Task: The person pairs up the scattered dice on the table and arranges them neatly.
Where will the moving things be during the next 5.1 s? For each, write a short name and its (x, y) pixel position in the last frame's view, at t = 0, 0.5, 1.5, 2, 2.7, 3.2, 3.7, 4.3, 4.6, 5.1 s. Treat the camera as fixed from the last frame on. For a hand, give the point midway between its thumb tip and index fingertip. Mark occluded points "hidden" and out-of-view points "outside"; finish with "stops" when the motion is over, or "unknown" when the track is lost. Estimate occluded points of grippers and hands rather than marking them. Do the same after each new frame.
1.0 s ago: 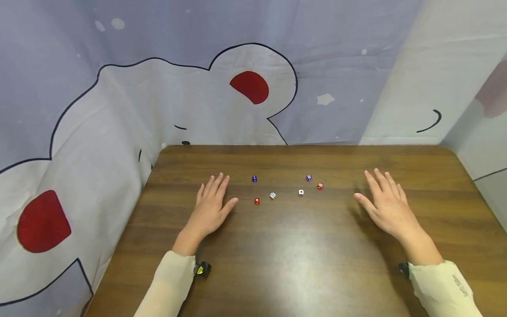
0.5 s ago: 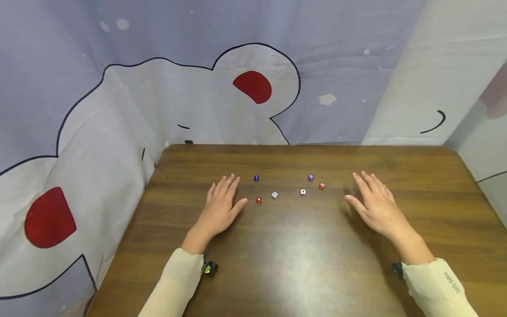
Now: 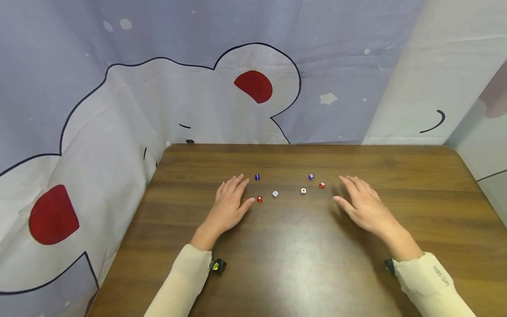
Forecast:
white die with blue pips on top: (275, 194) (275, 194) (275, 194) (275, 194) (275, 193) (276, 196) (280, 203) (283, 208) (283, 212) (283, 216)
left hand: (249, 189) (258, 191) (268, 193) (270, 193) (272, 195) (273, 197) (276, 203) (278, 209) (279, 212) (278, 217)
right hand: (333, 186) (324, 190) (305, 193) (298, 195) (290, 196) (285, 197) (282, 202) (282, 209) (283, 213) (282, 217)

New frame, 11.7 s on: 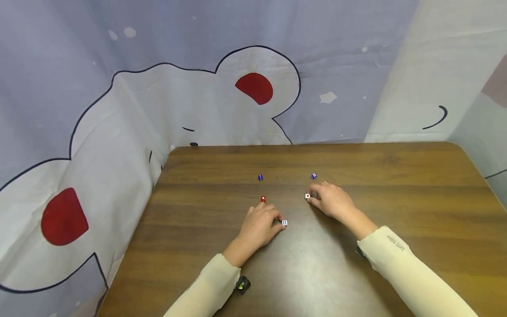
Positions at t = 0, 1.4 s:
white die with one red pip on top: (307, 196) (305, 210)
right hand: (304, 197) (302, 211)

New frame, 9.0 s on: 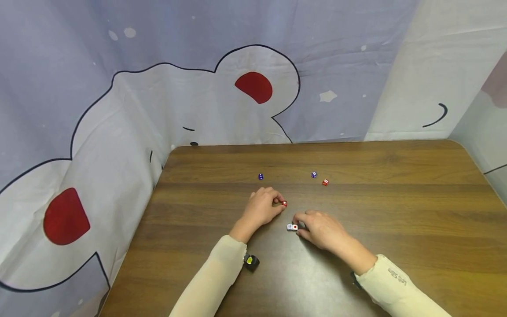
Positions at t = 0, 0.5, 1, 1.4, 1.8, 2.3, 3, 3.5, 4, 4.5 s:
red die: (325, 182) (325, 182) (325, 182) (325, 182) (325, 182) (325, 182) (324, 182) (323, 183) (321, 184) (316, 191)
right hand: (294, 228) (295, 227) (310, 217) (320, 207) (325, 195) (324, 187) (322, 185) (321, 185) (318, 185) (313, 191)

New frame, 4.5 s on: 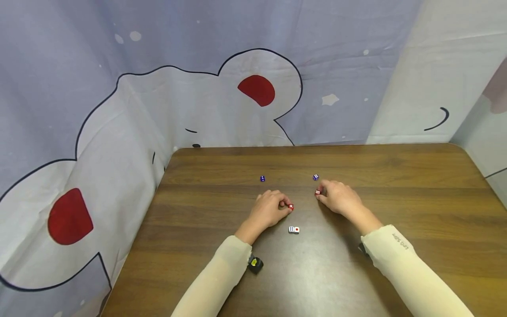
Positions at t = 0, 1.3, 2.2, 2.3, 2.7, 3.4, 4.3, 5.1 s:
red die: (318, 193) (307, 204) (298, 209) stops
left hand: (287, 207) (287, 207) (288, 208) (288, 208) (288, 209) (283, 207) (258, 193) (258, 180)
right hand: (314, 193) (304, 205) (296, 209) stops

